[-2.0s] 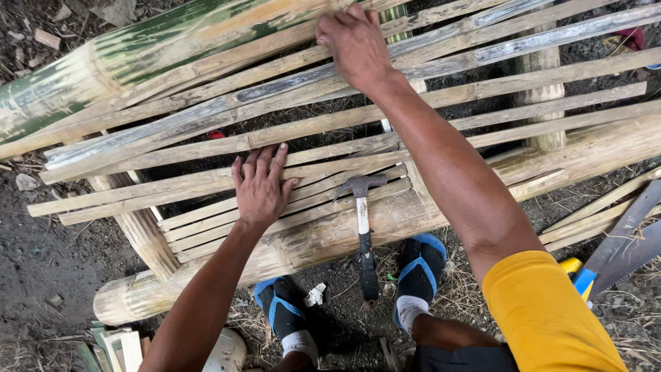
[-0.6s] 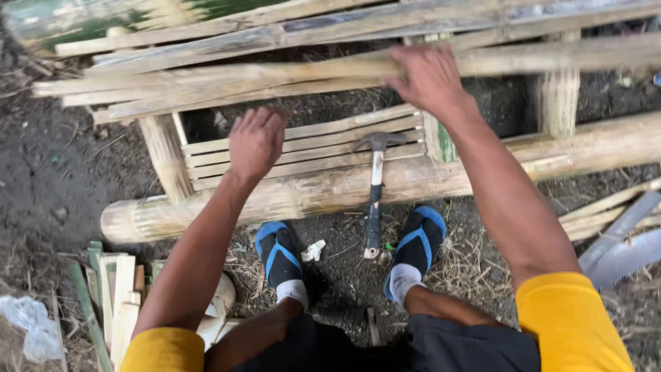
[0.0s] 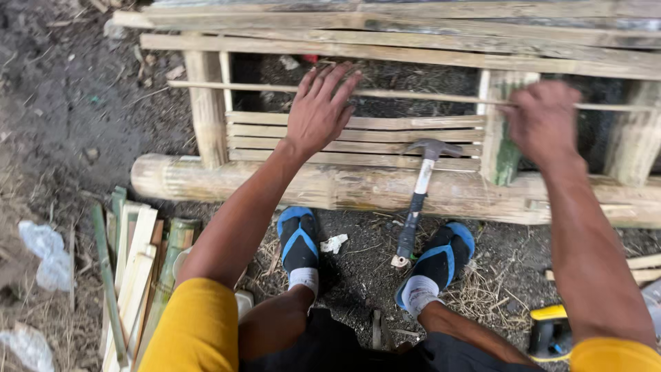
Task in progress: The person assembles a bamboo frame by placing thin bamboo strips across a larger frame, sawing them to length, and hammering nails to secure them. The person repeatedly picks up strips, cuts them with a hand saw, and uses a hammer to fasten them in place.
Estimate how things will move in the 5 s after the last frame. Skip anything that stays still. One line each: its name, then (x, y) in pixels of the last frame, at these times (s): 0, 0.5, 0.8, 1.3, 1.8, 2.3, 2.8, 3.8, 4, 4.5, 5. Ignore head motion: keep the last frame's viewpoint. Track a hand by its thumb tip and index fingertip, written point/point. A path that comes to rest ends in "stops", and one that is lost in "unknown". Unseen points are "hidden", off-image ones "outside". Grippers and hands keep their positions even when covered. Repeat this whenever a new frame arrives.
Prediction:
yellow-handled hand saw: (558, 329) (558, 329) (558, 329) (558, 329) (558, 329) (558, 329) (659, 347) outside outside (634, 298) outside
thin bamboo strip: (382, 94) (379, 117) (370, 127) (377, 121) (399, 120) (398, 118) (394, 116) (457, 157) (453, 151) (450, 159) (447, 158)
left hand: (350, 109)/(355, 85) (344, 127)/(336, 110) (324, 129)/(321, 111) (334, 128)/(328, 109) (484, 135)/(493, 113) (488, 131)/(478, 117) (491, 130)/(475, 120) (586, 203)/(564, 187) (585, 208)/(551, 206) (593, 207)/(554, 199) (588, 209)/(561, 202)
right hand: (501, 110)/(514, 112) (584, 132)/(563, 129) (557, 126)/(554, 132) (535, 125)/(542, 123) (547, 121)/(546, 125) (586, 195)/(589, 184) (541, 330)/(576, 351) (570, 353)/(592, 364) outside (519, 336)/(521, 332) (536, 294)/(538, 297)

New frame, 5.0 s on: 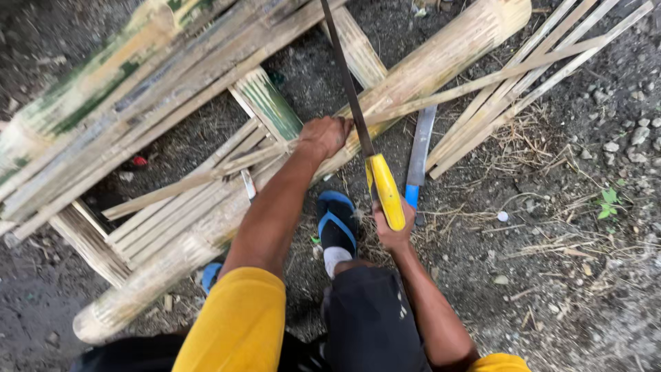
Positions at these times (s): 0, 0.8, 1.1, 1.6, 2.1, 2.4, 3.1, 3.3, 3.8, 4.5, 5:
claw hammer: (248, 183) (248, 183) (248, 183) (248, 183) (248, 183) (248, 183) (248, 183) (248, 183) (248, 183) (248, 183) (203, 258)
yellow-handled hand saw: (362, 129) (373, 171) (372, 157) (385, 197) (371, 147) (435, 143) (454, 143) stops
thin bamboo strip: (227, 168) (234, 166) (236, 168) (232, 169) (186, 141) (159, 172) (199, 172) (195, 179) (194, 179) (196, 184) (196, 184)
round plastic nail container: (167, 370) (167, 370) (167, 370) (167, 370) (167, 370) (167, 370) (167, 370) (167, 370) (167, 370) (167, 370) outside
left hand: (351, 121)/(347, 128) (353, 125)/(343, 126) (355, 126)/(343, 126) (355, 128)/(344, 129) (349, 140)/(349, 133) (288, 134)/(287, 118) (170, 176)/(164, 159) (133, 211)/(128, 211) (125, 214)/(128, 219) (108, 337)/(105, 331) (199, 363)/(198, 365)
right hand: (378, 205)/(382, 206) (391, 263)/(401, 254) (390, 238)/(394, 238) (404, 253)/(404, 247) (384, 214)/(385, 208) (416, 218)/(419, 214) (259, 122)/(253, 114) (243, 122)/(240, 117) (247, 117)/(239, 112) (256, 123)/(245, 113) (239, 236)/(237, 218)

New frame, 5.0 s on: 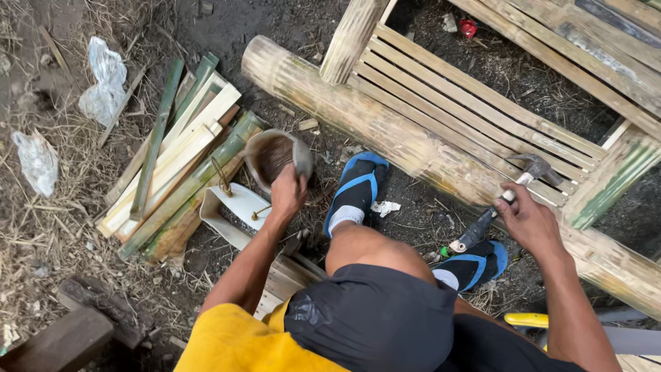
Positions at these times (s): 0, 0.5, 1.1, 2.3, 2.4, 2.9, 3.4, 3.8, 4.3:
claw hammer: (503, 200) (504, 201) (525, 194) (582, 229) (599, 235) (617, 241) outside outside (639, 236)
round plastic nail container: (277, 159) (191, 177) (203, 261) (266, 255) stops
square plastic nail container with rope handle: (233, 214) (233, 214) (233, 214) (318, 151) (327, 155) stops
left hand: (304, 173)/(297, 170) (214, 203)/(212, 198) (238, 251)/(218, 241) (343, 143)/(334, 140) (342, 140)/(336, 135) (325, 138)/(311, 137) (481, 126)/(485, 112) outside (649, 177)/(652, 170)
right hand: (495, 201)/(504, 185) (496, 205)/(506, 189) (490, 219)/(518, 199) (576, 229)/(586, 220) (591, 235)/(601, 226) (612, 249)/(621, 237) outside (656, 272)/(648, 264) (642, 261)/(654, 256)

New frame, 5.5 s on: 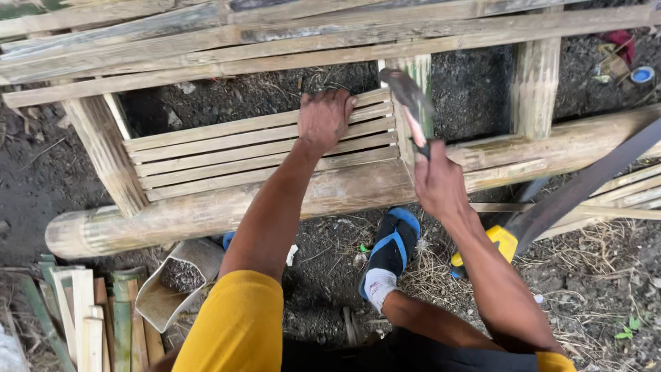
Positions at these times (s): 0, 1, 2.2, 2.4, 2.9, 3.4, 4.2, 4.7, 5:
claw hammer: (415, 126) (362, 127) (252, 130) (253, 130) (221, 127) (210, 132) (238, 124) (234, 120) (235, 144)
square plastic nail container with rope handle: (178, 283) (197, 266) (212, 280) stops
left hand: (353, 92)/(345, 94) (175, 265)/(179, 266) (187, 276)/(183, 277) (143, 230)/(149, 234) (132, 136)/(124, 136) (128, 138)/(124, 136) (194, 122)/(193, 125) (195, 122)/(198, 128) (200, 129)/(195, 132)
right hand: (420, 152)/(427, 134) (361, 165)/(371, 158) (222, 165)/(233, 160) (217, 166)/(231, 161) (183, 165)/(190, 157) (167, 167)/(171, 160) (173, 177)/(179, 169) (179, 150)/(187, 146) (152, 176)/(159, 154)

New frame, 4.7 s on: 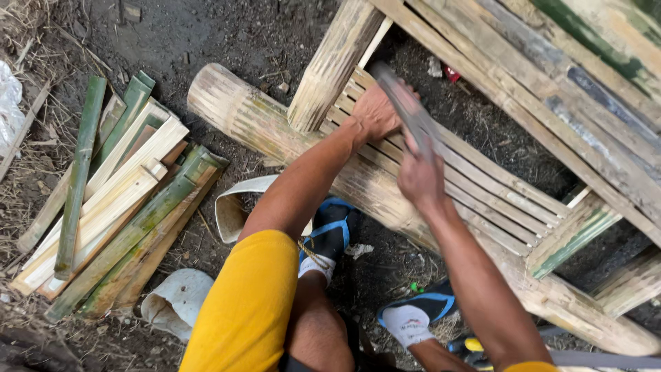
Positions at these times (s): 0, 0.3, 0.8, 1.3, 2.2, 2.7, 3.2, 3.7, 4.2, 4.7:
claw hammer: (413, 119) (416, 148) (407, 110) (462, 223) (491, 227) stops
yellow-handled hand saw: (573, 359) (573, 359) (573, 359) (573, 359) (573, 359) (573, 359) (573, 359) (530, 357) outside (549, 356)
thin bamboo strip: (480, 81) (480, 81) (480, 81) (460, 87) (457, 133) (450, 133) (446, 120) (445, 117) (453, 117) (466, 158)
left hand: (417, 109)/(404, 110) (409, 114)/(396, 108) (409, 115)/(403, 110) (515, 144)/(529, 141) (493, 154)/(505, 131) (478, 154)/(490, 128) (555, 212)/(560, 198) (554, 207)/(558, 193) (559, 222)/(561, 208) (563, 304)/(537, 290)
right hand: (406, 129)/(403, 126) (403, 148)/(410, 129) (415, 145)/(424, 132) (461, 237)/(471, 221) (594, 239)/(589, 241) (593, 231)/(604, 232) (592, 232)/(591, 234) (467, 341)/(475, 353) (468, 369)/outside outside

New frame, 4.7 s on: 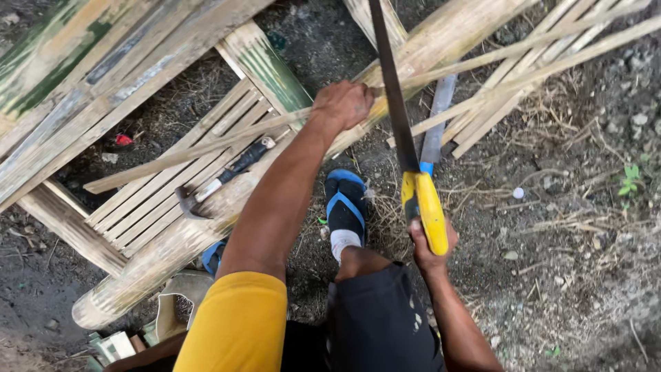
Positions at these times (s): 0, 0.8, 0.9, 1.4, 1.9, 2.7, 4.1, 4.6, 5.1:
yellow-handled hand saw: (403, 139) (385, 107) (387, 108) (385, 116) (386, 116) (382, 93) (363, 108) stops
thin bamboo strip: (227, 139) (228, 148) (236, 141) (231, 145) (228, 140) (219, 179) (128, 157) (137, 160) (138, 159)
left hand: (370, 89)/(364, 103) (367, 99)/(354, 93) (367, 99)/(355, 95) (368, 100)/(353, 95) (370, 95)/(354, 88) (355, 112)/(341, 105) (114, 172)/(118, 177) (125, 172)/(126, 176) (127, 171)/(129, 176)
right hand: (416, 219)/(423, 213) (396, 187)/(398, 180) (399, 189)/(399, 186) (396, 194)/(397, 189) (398, 198)/(403, 197) (394, 166)/(393, 157) (248, 82)/(234, 66) (246, 80)/(240, 72) (243, 76)/(242, 73)

